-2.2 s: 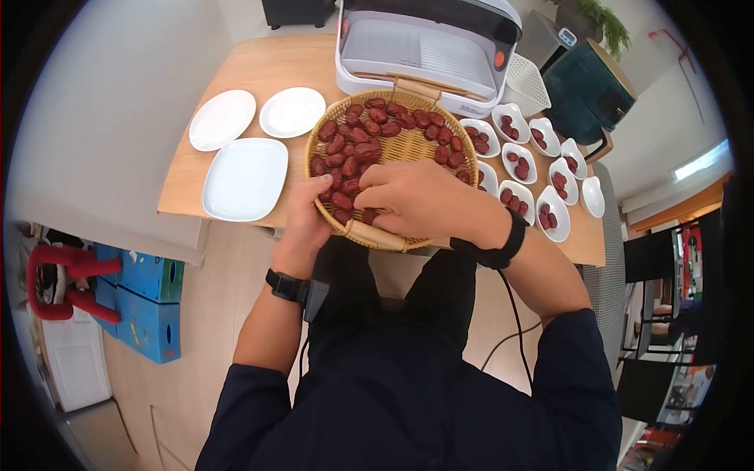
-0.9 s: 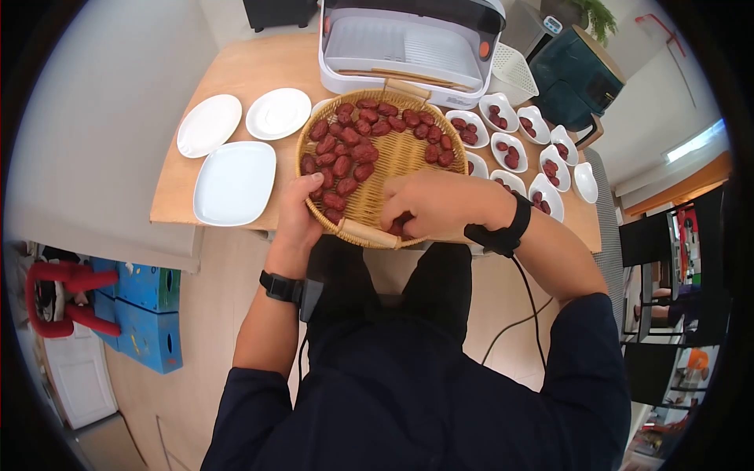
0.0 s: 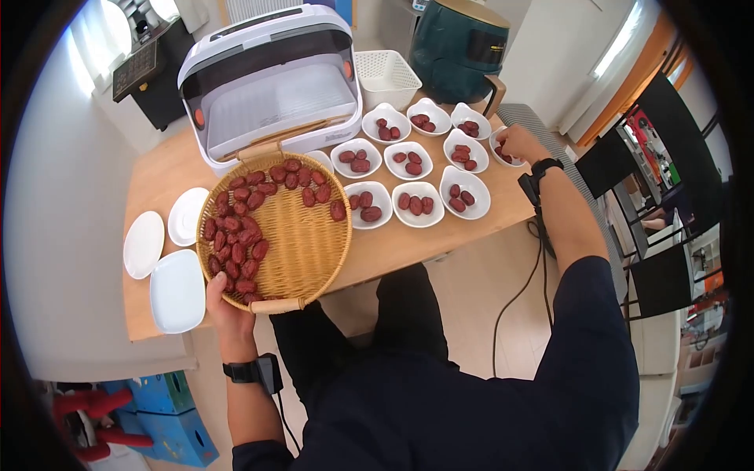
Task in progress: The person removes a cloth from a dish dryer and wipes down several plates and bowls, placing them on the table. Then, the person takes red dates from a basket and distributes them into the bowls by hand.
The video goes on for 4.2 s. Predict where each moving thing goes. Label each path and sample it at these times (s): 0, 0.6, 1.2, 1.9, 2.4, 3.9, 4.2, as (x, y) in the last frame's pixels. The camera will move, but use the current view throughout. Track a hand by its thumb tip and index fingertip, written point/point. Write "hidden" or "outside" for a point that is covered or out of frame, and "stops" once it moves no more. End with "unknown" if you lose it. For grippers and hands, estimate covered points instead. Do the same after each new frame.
round wicker basket: (275, 231) (267, 239) (263, 243) (274, 238) (218, 256) (230, 279) (235, 277)
handful of red dates: hidden hidden (267, 215) (264, 205) (303, 136) (292, 180) (292, 180)
left hand: (222, 274)/(224, 240) (220, 274)/(229, 240) (219, 272)/(233, 239) (221, 271)/(233, 238) (178, 307)/(174, 276) (191, 323)/(191, 283) (195, 321)/(194, 281)
right hand: (508, 149)/(504, 142) (274, 207)/(258, 193) (275, 213)/(259, 210) (272, 213)/(255, 209) (305, 142)/(292, 130) (284, 246)/(280, 240) (290, 245)/(283, 247)

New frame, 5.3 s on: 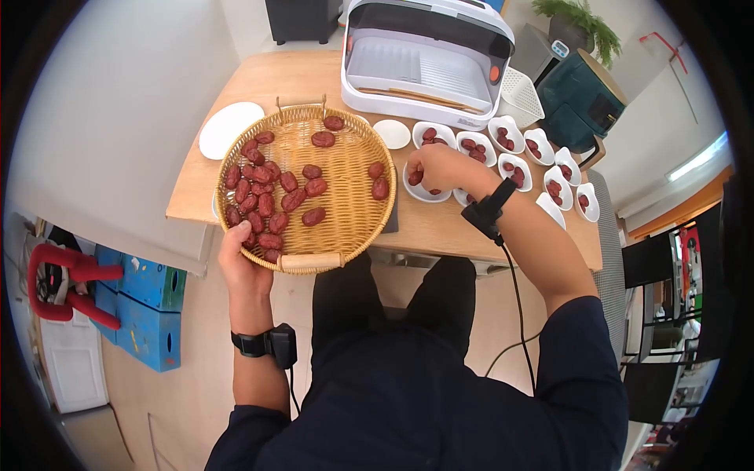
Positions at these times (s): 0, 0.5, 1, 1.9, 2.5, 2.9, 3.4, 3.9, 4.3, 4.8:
round wicker basket: (306, 188) (310, 190) (320, 197) (281, 199) (257, 208) (259, 207) (264, 207) (304, 202) (316, 196) (279, 194)
handful of red dates: hidden hidden hidden (381, 105) (386, 132) stops
handful of red dates: hidden hidden hidden hidden hidden hidden hidden hidden (324, 186) (333, 106)
left hand: (246, 224)/(249, 192) (254, 221)/(262, 189) (264, 225)/(275, 193) (227, 236)/(230, 206) (205, 253)/(208, 223) (207, 252)/(211, 222) (212, 250)/(217, 220) (243, 236)/(256, 201) (258, 226)/(268, 191) (224, 234)/(228, 203)
right hand: (430, 184)/(420, 175) (386, 198)/(384, 188) (391, 203)/(386, 195) (372, 114)/(365, 104) (382, 136)/(375, 127) (378, 120)/(383, 119) (374, 125)/(380, 125) (343, 150)/(340, 148) (334, 200)/(324, 186) (332, 125)/(327, 115)

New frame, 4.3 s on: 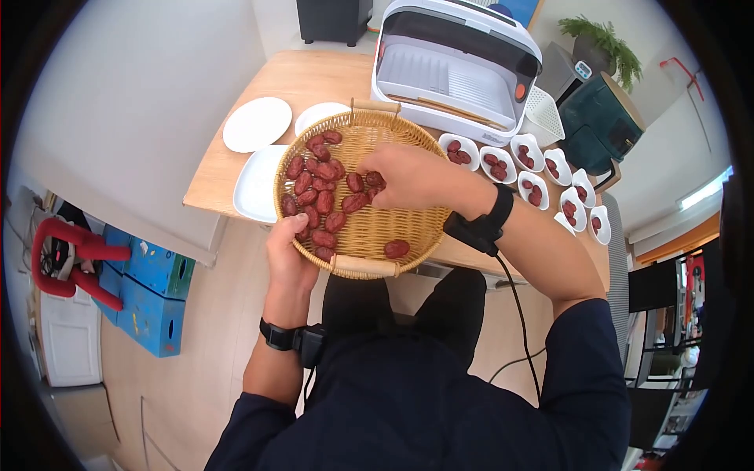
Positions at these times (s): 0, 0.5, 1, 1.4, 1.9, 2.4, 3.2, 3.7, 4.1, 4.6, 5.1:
round wicker basket: (365, 192) (324, 186) (265, 204) (275, 198) (350, 191) (350, 190) (291, 186) (241, 204) (256, 197) (327, 194) (339, 188)
handful of red dates: (373, 183) (392, 106) (376, 127) (371, 131) (371, 131) (371, 131) (371, 131) (371, 131) (371, 131) hidden hidden
handful of red dates: hidden hidden hidden hidden (370, 182) (377, 221) (336, 147) (328, 124) stops
handful of red dates: hidden hidden hidden hidden hidden hidden hidden hidden hidden (290, 206) (308, 192)
left hand: (304, 215)/(314, 182) (264, 220)/(268, 190) (214, 248)/(216, 217) (225, 237)/(231, 207) (289, 215)/(301, 183) (294, 213)/(305, 182) (239, 224)/(246, 194) (197, 251)/(199, 222) (209, 238)/(217, 213) (272, 220)/(286, 187) (283, 213)/(291, 193)
right hand: (381, 197)/(371, 183) (388, 125)/(383, 114) (382, 136)/(372, 128) (370, 113)/(367, 109) (374, 192)/(363, 187) (388, 228)/(372, 227) (347, 164)/(328, 154) (339, 129)/(328, 126) (323, 103)/(317, 97) (304, 215)/(278, 191) (323, 205)/(300, 186)

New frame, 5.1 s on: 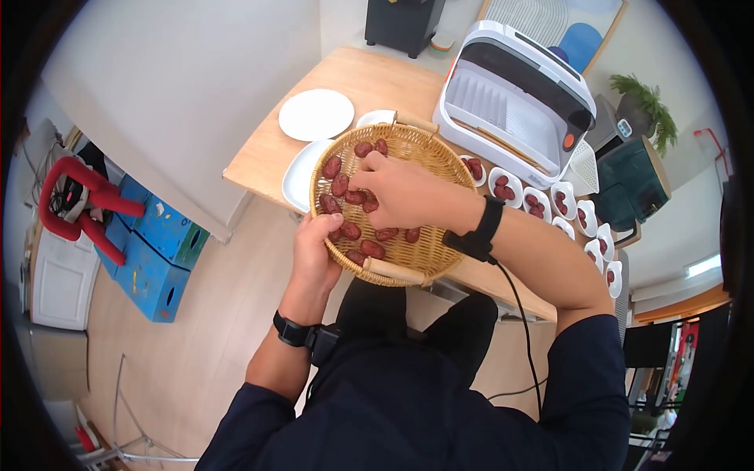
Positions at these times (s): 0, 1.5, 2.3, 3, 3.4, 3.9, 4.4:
round wicker basket: (395, 203) (265, 197) (311, 190) (465, 232) (460, 233) (393, 216) (226, 214)
handful of red dates: (364, 200) (400, 119) (399, 123) stops
handful of red dates: hidden hidden hidden (413, 198) (397, 213) (399, 142) (338, 168)
left hand: (334, 216)/(343, 196) (210, 237)/(214, 215) (246, 226)/(250, 210) (410, 233)/(421, 206) (403, 229)/(414, 206) (325, 228)/(338, 225) (174, 259)/(182, 240)
right hand: (377, 216)/(356, 192) (393, 127)/(393, 123) (374, 158)/(363, 141) (426, 222)/(412, 184) (406, 238)/(391, 208) (395, 179)/(384, 160) (345, 178)/(334, 169)

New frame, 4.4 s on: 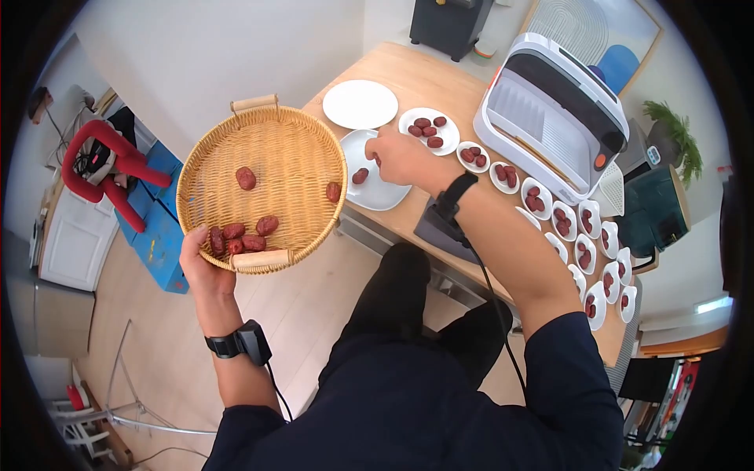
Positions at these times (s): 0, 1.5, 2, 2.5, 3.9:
round wicker basket: (262, 188) (547, 221) (543, 230) (530, 225) (479, 217)
handful of red dates: hidden hidden (532, 248) (546, 290) (525, 281)
left hand: (202, 226)/(213, 209) (551, 226)/(558, 214) (519, 261)/(519, 234) (522, 289)/(552, 282) (505, 283)/(525, 275)
right hand: (383, 168)/(374, 159) (580, 265)/(584, 241) (578, 266)/(581, 246) (574, 258)/(578, 237) (539, 241)/(539, 214)

